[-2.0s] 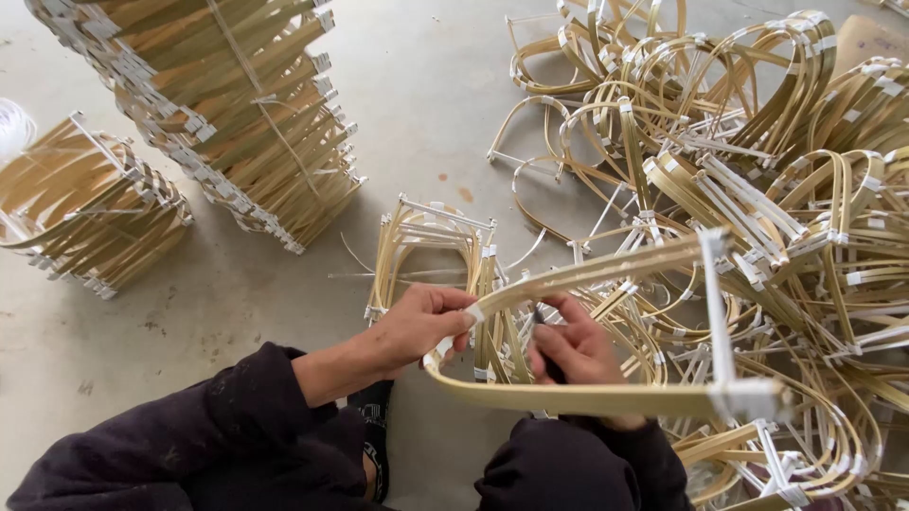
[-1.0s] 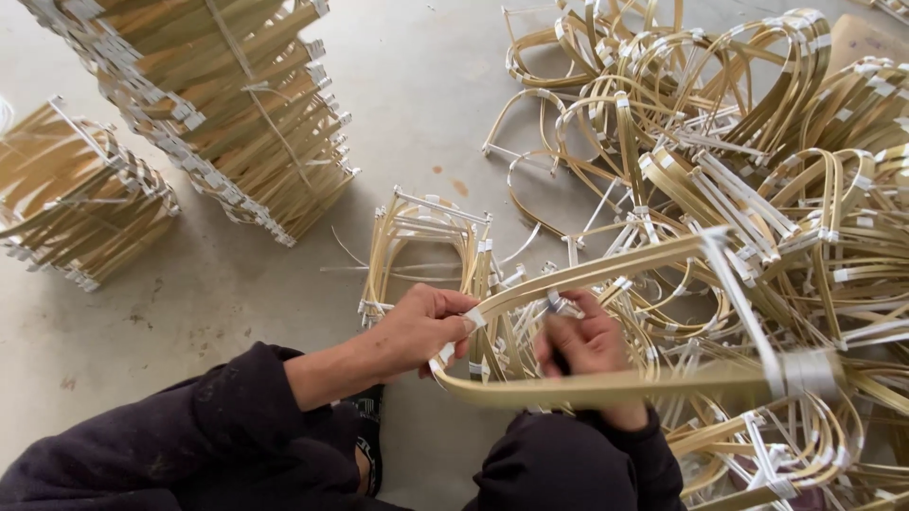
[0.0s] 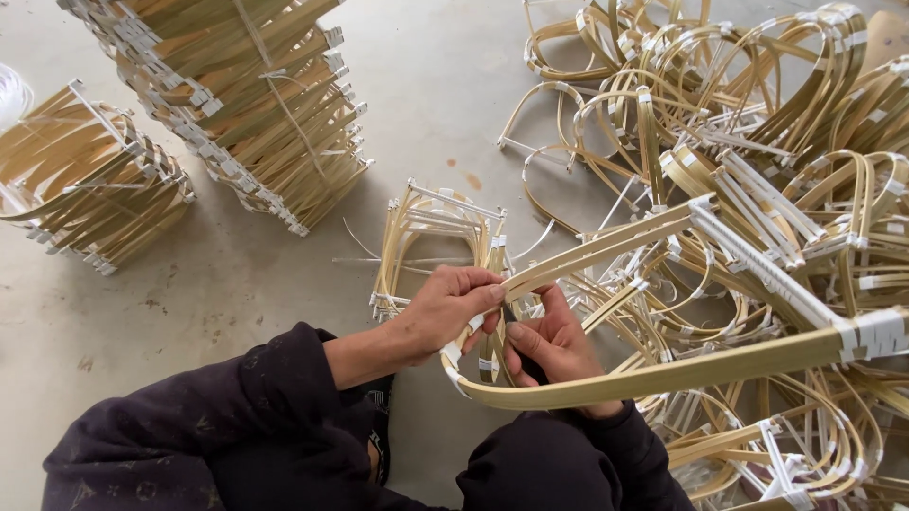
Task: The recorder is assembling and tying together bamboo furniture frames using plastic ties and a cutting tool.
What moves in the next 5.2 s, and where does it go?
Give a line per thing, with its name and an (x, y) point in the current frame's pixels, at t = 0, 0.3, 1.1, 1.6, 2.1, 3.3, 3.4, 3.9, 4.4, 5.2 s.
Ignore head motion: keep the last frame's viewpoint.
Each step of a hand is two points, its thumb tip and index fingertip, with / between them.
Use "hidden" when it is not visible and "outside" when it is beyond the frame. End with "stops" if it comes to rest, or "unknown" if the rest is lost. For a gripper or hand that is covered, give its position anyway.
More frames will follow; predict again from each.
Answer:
U-shaped bamboo frame with white crossbar: (653, 312) (654, 332) (652, 307) (636, 305) (644, 314) (617, 301) (624, 303) (632, 313) (618, 309) (594, 336)
small dark knife: (521, 343) (539, 345) (531, 339) (548, 329) (532, 335) (530, 338) (527, 335) (530, 334) (550, 328) (546, 331)
left hand: (501, 289)/(517, 296) (494, 310)/(510, 317) (498, 289)/(517, 295) (492, 298)/(508, 306) (494, 300)/(509, 315) (482, 291)/(499, 296) (486, 291)/(505, 298) (482, 289)/(503, 293) (480, 299)/(495, 308) (473, 324)/(484, 331)
right hand: (514, 326)/(512, 288) (533, 329)/(517, 306) (526, 324)/(517, 288) (542, 315)/(522, 294) (526, 326)/(517, 293) (525, 323)/(515, 288) (522, 322)/(515, 287) (520, 319)/(514, 284) (544, 313)/(538, 286) (543, 325)/(535, 297)

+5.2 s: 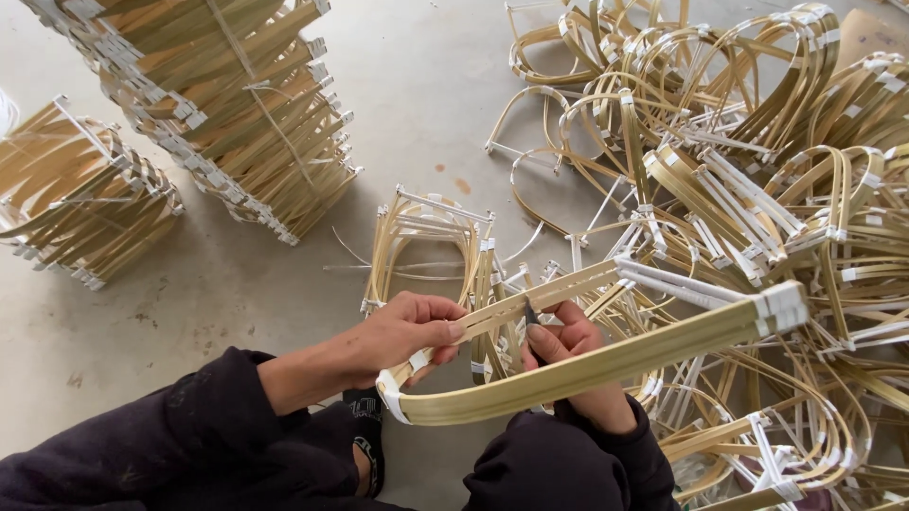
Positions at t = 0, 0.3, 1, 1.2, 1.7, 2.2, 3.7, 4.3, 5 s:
U-shaped bamboo frame with white crossbar: (582, 338) (574, 342) (621, 343) (581, 358) (572, 361) (583, 364) (526, 377) (524, 380) (527, 342)
small dark knife: (535, 335) (585, 333) (519, 351) (576, 341) (561, 348) (512, 351) (582, 359) (586, 355) (567, 314)
left hand: (462, 330)/(474, 337) (447, 333)/(457, 341) (482, 314)/(497, 317) (457, 332)/(467, 340) (477, 315)/(491, 323) (482, 314)/(499, 321) (447, 327)/(455, 340) (452, 324)/(465, 337) (454, 321)/(471, 331)
right hand: (532, 329)/(525, 301) (582, 319)/(576, 300) (513, 329)/(506, 294) (576, 317)/(565, 294) (554, 320)/(550, 288) (507, 333)/(501, 301) (578, 321)/(575, 350) (583, 322)/(568, 331) (544, 337)/(572, 289)

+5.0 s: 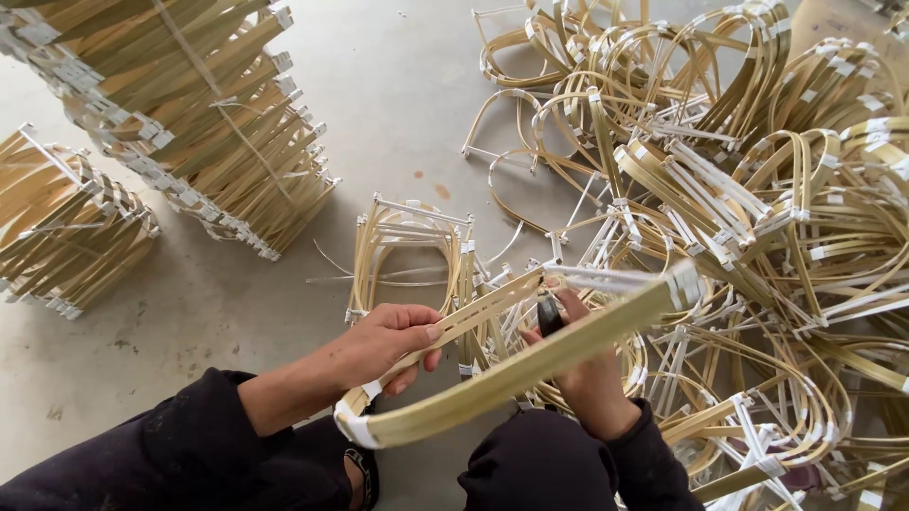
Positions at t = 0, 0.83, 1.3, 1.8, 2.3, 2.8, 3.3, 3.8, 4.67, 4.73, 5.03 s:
U-shaped bamboo frame with white crossbar: (511, 348) (451, 259) (420, 239) (407, 229) (465, 225) (414, 273) (411, 280) (392, 261) hidden hidden hidden
U-shaped bamboo frame with white crossbar: hidden hidden hidden hidden (554, 303) (554, 289) (526, 259) (473, 227) (433, 259) (424, 262) (423, 268)
U-shaped bamboo frame with white crossbar: hidden hidden hidden hidden hidden hidden hidden hidden (536, 308) (538, 309) (577, 317)
small bunch of bamboo frames: hidden (554, 347) (554, 347) (525, 320) (504, 299) (504, 299) (504, 299) (504, 299) (504, 299) (504, 299) (546, 322)
left hand: (437, 330)/(456, 339) (394, 295)/(411, 300) (353, 270)/(360, 265) (340, 249)/(343, 245) (375, 247)/(378, 226) (388, 256)/(391, 249) (371, 269)/(372, 246) (401, 233)/(409, 219) (357, 254)/(360, 248) (360, 260)/(358, 242) (366, 273)/(364, 247)

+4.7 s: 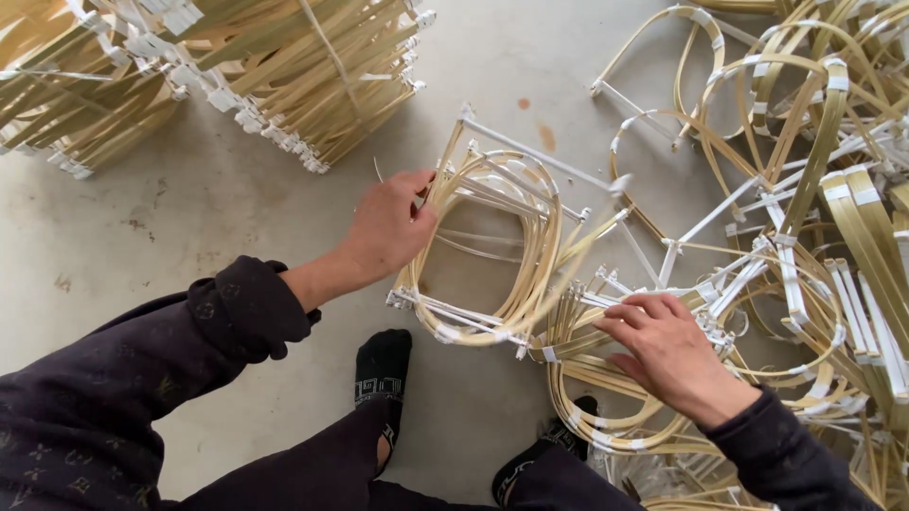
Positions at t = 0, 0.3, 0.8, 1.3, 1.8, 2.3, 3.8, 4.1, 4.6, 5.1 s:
U-shaped bamboo frame with white crossbar: (639, 338) (670, 343) (795, 250) (782, 196) (728, 195) stops
small bunch of bamboo frames: (632, 376) (650, 369) (648, 353) (616, 342) stops
short stack of bamboo frames: (480, 248) (480, 248) (480, 248) (480, 248) (496, 241) (497, 239) stops
thin white plastic tie: (454, 244) (454, 244) (454, 244) (454, 244) (454, 244) (454, 244) (454, 244) (454, 244) (432, 224) (439, 218)
left hand: (430, 207)/(432, 178) (432, 222)/(436, 182) (433, 225)/(436, 187) (433, 195)/(422, 184) (432, 209)/(460, 225) (431, 211)/(460, 223) (391, 226)/(395, 221) (399, 224)/(400, 219) (399, 227)/(402, 210) (397, 207)/(402, 202)
right hand: (609, 359)/(595, 320) (678, 380)/(671, 363) (824, 320)/(824, 304) (839, 259)/(808, 254) (586, 244)/(530, 249) (579, 230)/(533, 243) (464, 386)/(446, 339) (466, 395)/(447, 351) (473, 254)/(470, 242) (480, 239)/(481, 231)

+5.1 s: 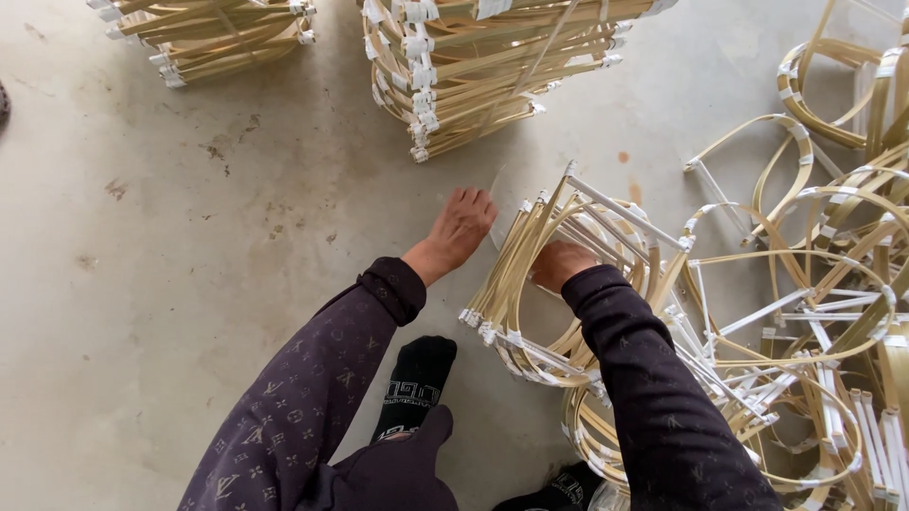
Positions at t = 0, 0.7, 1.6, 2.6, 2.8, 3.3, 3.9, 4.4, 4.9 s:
thin white plastic tie: (497, 241) (499, 236) (480, 263) (534, 278) (536, 275) (517, 281) (517, 269) (507, 248) (540, 278)
left hand: (473, 222)/(480, 219) (473, 240)/(502, 214) (462, 262)/(477, 253) (532, 281)/(548, 269) (516, 242)/(531, 239) (489, 248)/(498, 256) (492, 249)/(501, 258) (500, 254)/(505, 263) (508, 252)/(526, 250)
right hand: (537, 277)/(538, 268) (516, 274)/(522, 263) (523, 284)/(531, 286) (555, 297)/(552, 282) (570, 291)/(566, 278) (534, 286)/(537, 289) (532, 303)/(543, 308) (517, 300)/(510, 293) (567, 303)/(562, 295)

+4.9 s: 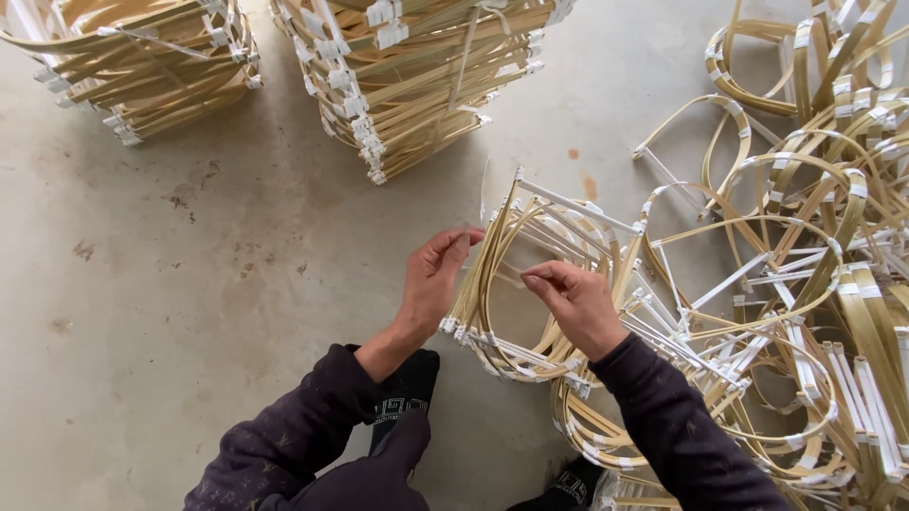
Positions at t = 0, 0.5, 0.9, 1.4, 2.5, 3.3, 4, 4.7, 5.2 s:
thin white plastic tie: (504, 267) (500, 260) (528, 264) (510, 259) (500, 268) (519, 245) (512, 250) (500, 251) (499, 254)
left hand: (465, 241)/(482, 238) (480, 249)/(496, 249) (520, 267)/(529, 257) (517, 279)/(526, 274) (466, 256)/(476, 258) (509, 247)/(511, 256) (493, 256)/(493, 252) (491, 255)/(493, 251) (497, 261)/(491, 252)
right hand: (530, 283)/(525, 277) (509, 291)/(499, 281) (530, 279)/(533, 266) (521, 264)/(518, 250) (538, 255)/(541, 266) (531, 251)/(524, 250) (511, 258)/(512, 250) (502, 259)/(503, 252) (512, 256)/(503, 254)

